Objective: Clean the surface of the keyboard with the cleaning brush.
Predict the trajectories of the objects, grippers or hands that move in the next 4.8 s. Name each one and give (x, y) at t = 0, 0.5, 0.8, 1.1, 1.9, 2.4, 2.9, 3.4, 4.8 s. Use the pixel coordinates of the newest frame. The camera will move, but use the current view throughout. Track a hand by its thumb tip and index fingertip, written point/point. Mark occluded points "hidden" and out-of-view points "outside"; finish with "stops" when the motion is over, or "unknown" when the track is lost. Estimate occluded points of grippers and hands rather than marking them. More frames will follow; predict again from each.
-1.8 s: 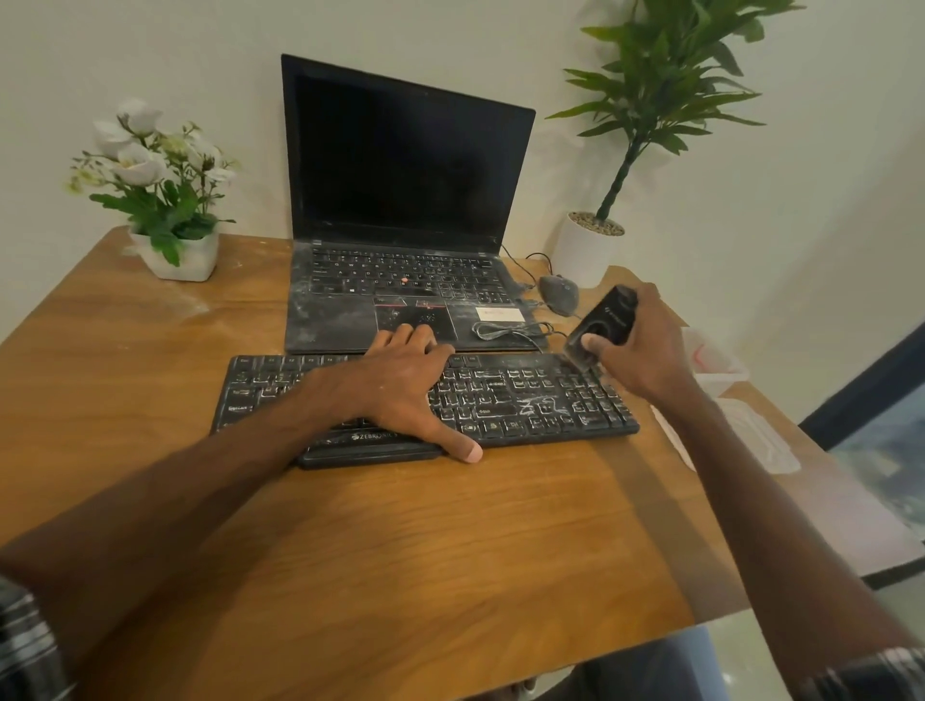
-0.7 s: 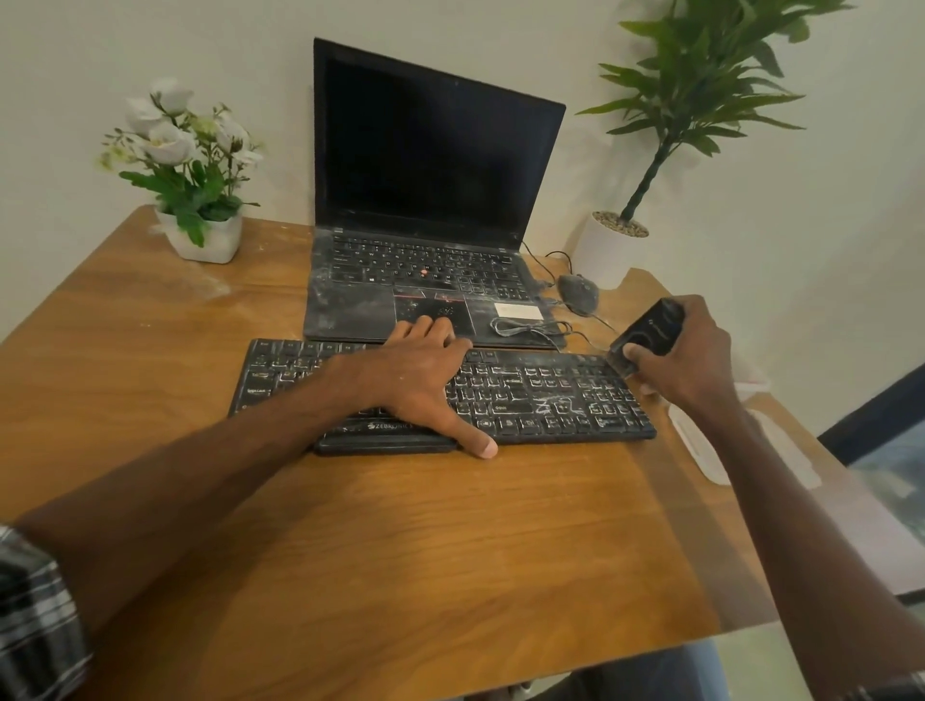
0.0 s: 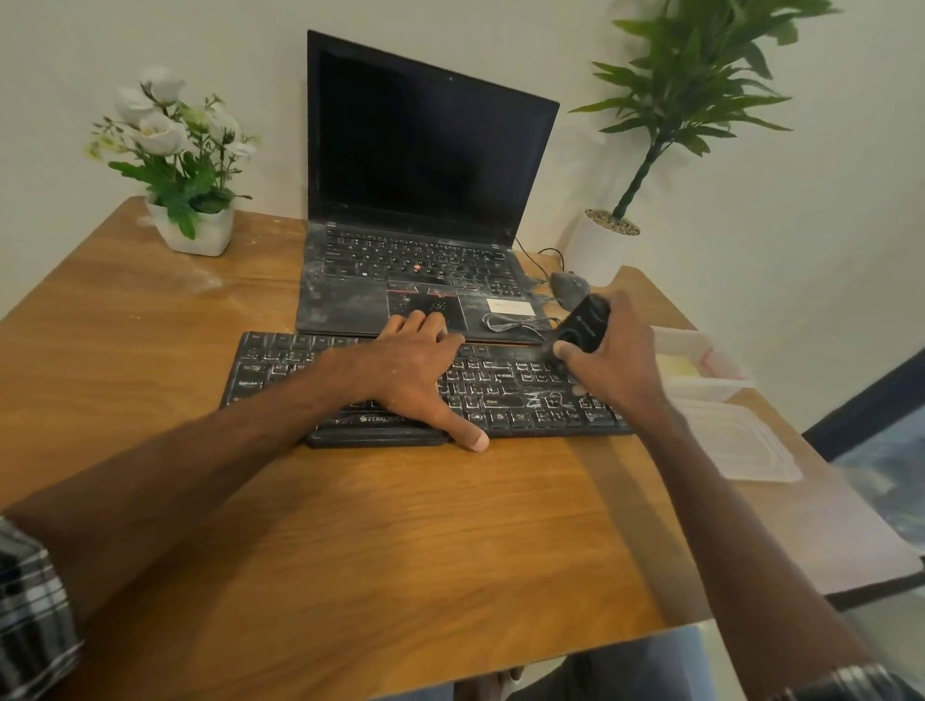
black cleaning brush: (578, 331) (563, 331) (554, 329) (572, 330) (568, 324) (557, 329) (540, 331) (550, 327) (548, 331)
right hand: (561, 350)/(593, 308) (552, 341)/(585, 303) (534, 348)/(568, 303) (548, 344)/(590, 299) (544, 345)/(582, 297) (534, 349)/(572, 299) (524, 351)/(556, 303) (531, 344)/(562, 287) (533, 354)/(554, 303)

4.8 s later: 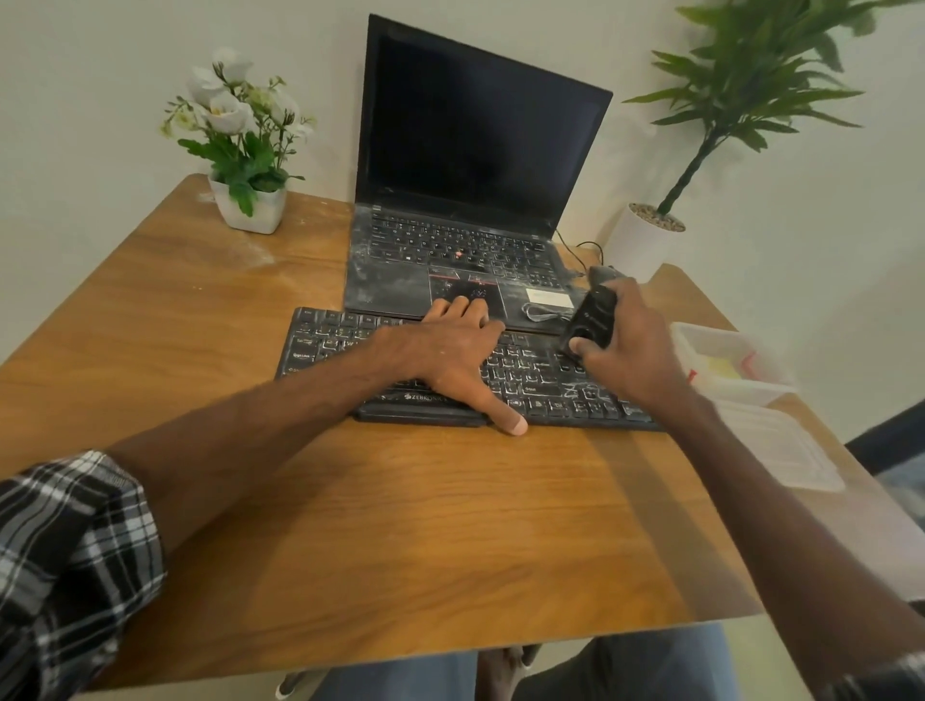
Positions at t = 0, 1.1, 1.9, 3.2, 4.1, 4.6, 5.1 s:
black cleaning brush: (590, 322) (565, 314) (583, 313) (502, 314) (498, 312) (483, 311) (466, 307)
left hand: (519, 429)/(495, 329) (472, 430)/(467, 309) (354, 418)/(362, 301) (340, 418)/(351, 310) stops
right hand: (573, 345)/(598, 295) (542, 332)/(577, 278) (563, 338)/(587, 271) (486, 340)/(510, 275) (474, 333)/(505, 272) (463, 327)/(498, 271) (450, 331)/(470, 271)

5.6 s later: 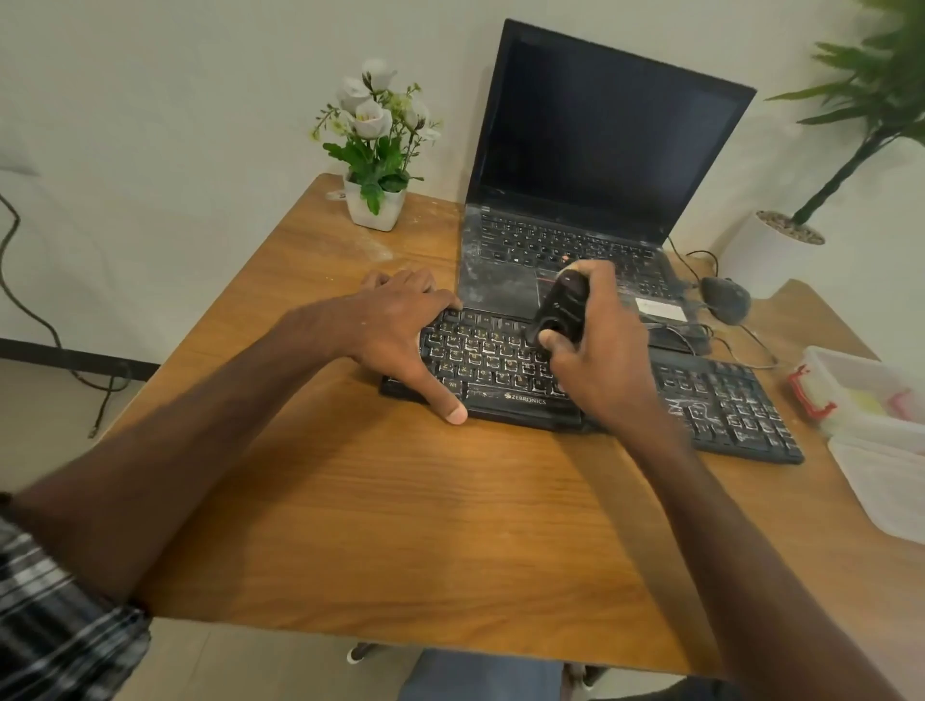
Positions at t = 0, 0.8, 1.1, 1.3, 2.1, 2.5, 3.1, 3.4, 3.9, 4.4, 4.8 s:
black cleaning brush: (561, 311) (580, 300) (538, 305) (545, 296) (548, 302) (525, 299) (529, 273) (472, 292) (496, 283) (451, 259) (408, 259)
left hand: (462, 412)/(462, 309) (460, 413)/(463, 309) (460, 412)/(462, 307) (459, 415)/(462, 307) (453, 412)/(461, 306) (425, 403)/(427, 302) (420, 402)/(425, 304) (424, 400)/(429, 302) (412, 406)/(422, 287) (397, 408)/(415, 268) (404, 402)/(402, 261)
right hand: (541, 333)/(574, 273) (564, 308)/(603, 255) (516, 327)/(550, 268) (534, 302)/(568, 260) (533, 317)/(566, 264) (505, 324)/(533, 264) (513, 291)/(541, 231) (457, 317)/(473, 251) (484, 302)/(507, 244) (439, 280)/(464, 217) (402, 289)/(396, 214)

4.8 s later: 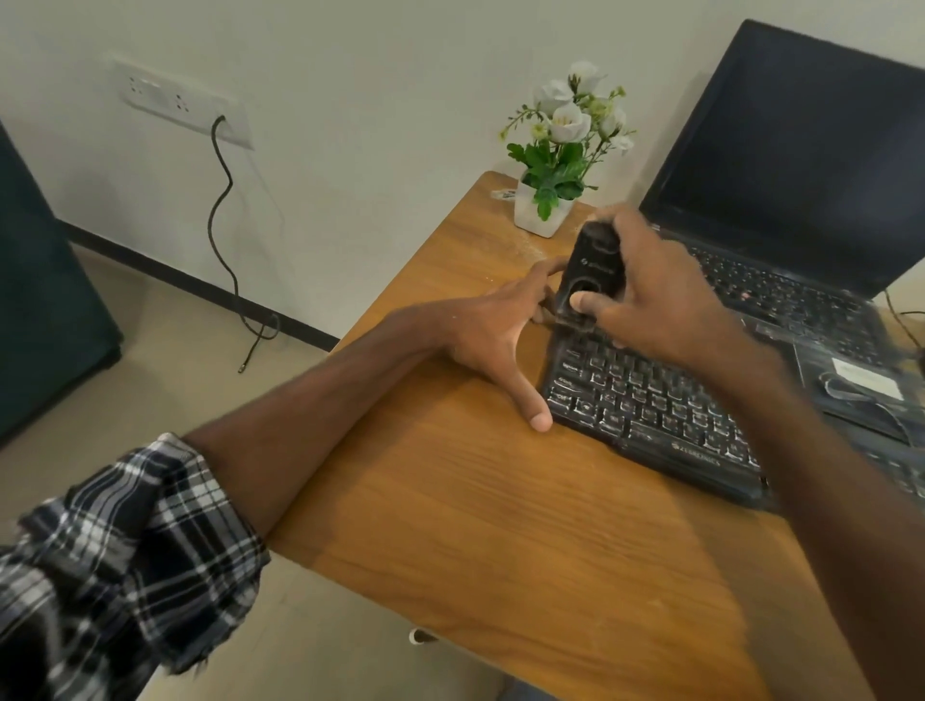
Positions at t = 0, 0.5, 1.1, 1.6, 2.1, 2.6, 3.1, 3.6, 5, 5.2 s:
black cleaning brush: (588, 275) (565, 318) (565, 335) (584, 319) (605, 287) (616, 306) (595, 301) (674, 311) (688, 340) (754, 369)
left hand: (555, 420)/(569, 273) (549, 418)/(573, 263) (547, 416)/(574, 271) (556, 415)/(574, 269) (558, 413)/(581, 306) (559, 414)/(576, 306) (556, 410)/(572, 306) (560, 411)/(580, 310) stops
right hand: (574, 304)/(587, 227) (562, 342)/(554, 277) (551, 363)/(548, 288) (585, 344)/(578, 273) (590, 316)/(610, 245) (601, 339)/(606, 266) (584, 328)/(590, 258) (671, 350)/(653, 277) (672, 373)/(681, 304) (743, 402)/(735, 334)

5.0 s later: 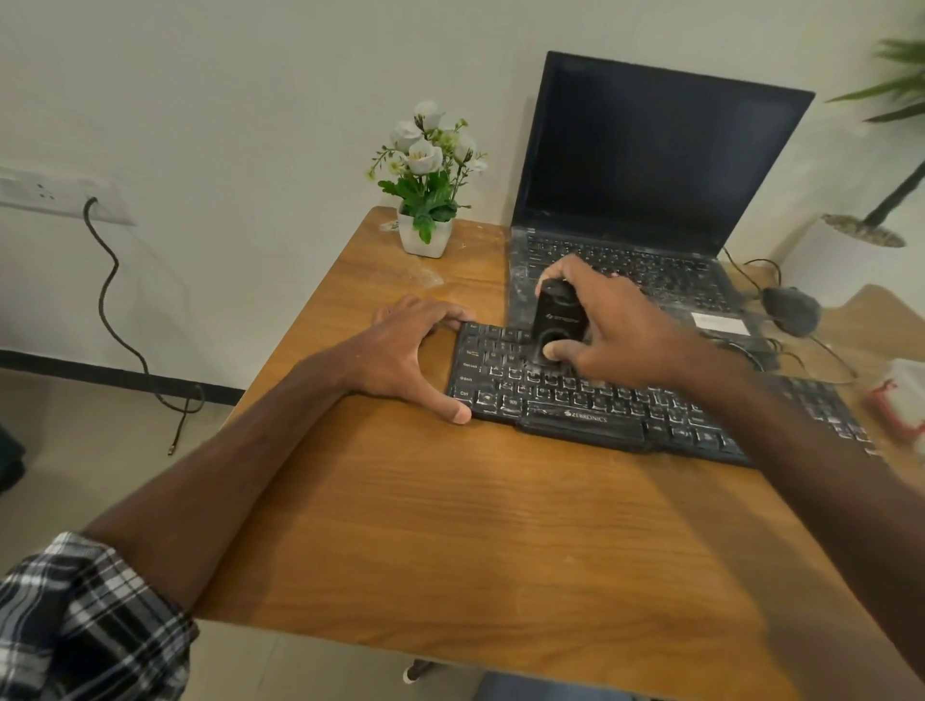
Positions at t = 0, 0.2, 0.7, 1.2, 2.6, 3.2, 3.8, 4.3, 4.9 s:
black cleaning brush: (556, 325) (616, 337) (647, 342) (667, 341) (707, 349) (757, 331) (761, 353) (762, 338) (809, 368)
left hand: (466, 414)/(473, 319) (466, 414)/(473, 319) (467, 412)/(473, 320) (468, 413)/(474, 319) (470, 415)/(482, 326) (649, 440)/(630, 320) (715, 453)/(683, 351) (719, 452)/(680, 352) (715, 463)/(684, 353)
right hand: (551, 356)/(543, 296) (615, 368)/(595, 311) (640, 377)/(634, 316) (665, 374)/(652, 308) (707, 381)/(708, 320) (734, 359)/(759, 295) (754, 379)/(746, 323) (747, 362)/(760, 301) (796, 397)/(793, 341)

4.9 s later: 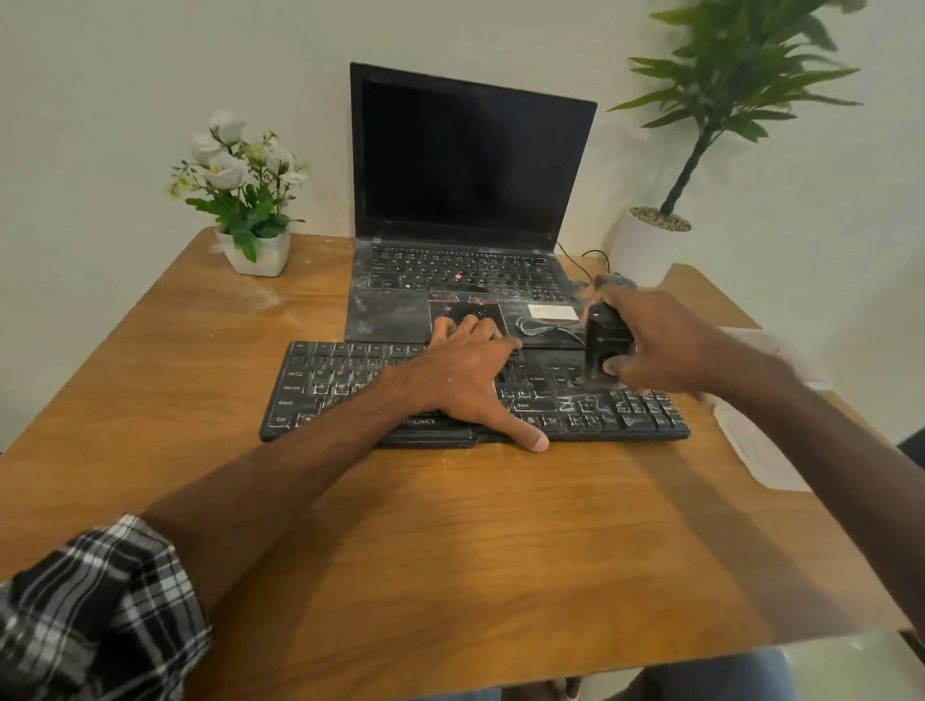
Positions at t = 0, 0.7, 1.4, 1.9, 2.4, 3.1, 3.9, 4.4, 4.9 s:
black cleaning brush: (607, 344) (640, 325) (627, 339) (623, 346) (662, 345) (675, 347) (660, 362) (663, 354) (661, 361)
right hand: (602, 372)/(591, 322) (642, 351)/(632, 303) (628, 364)/(622, 314) (627, 370)/(618, 324) (664, 376)/(655, 330) (676, 370)/(676, 324) (657, 387)/(673, 341) stops

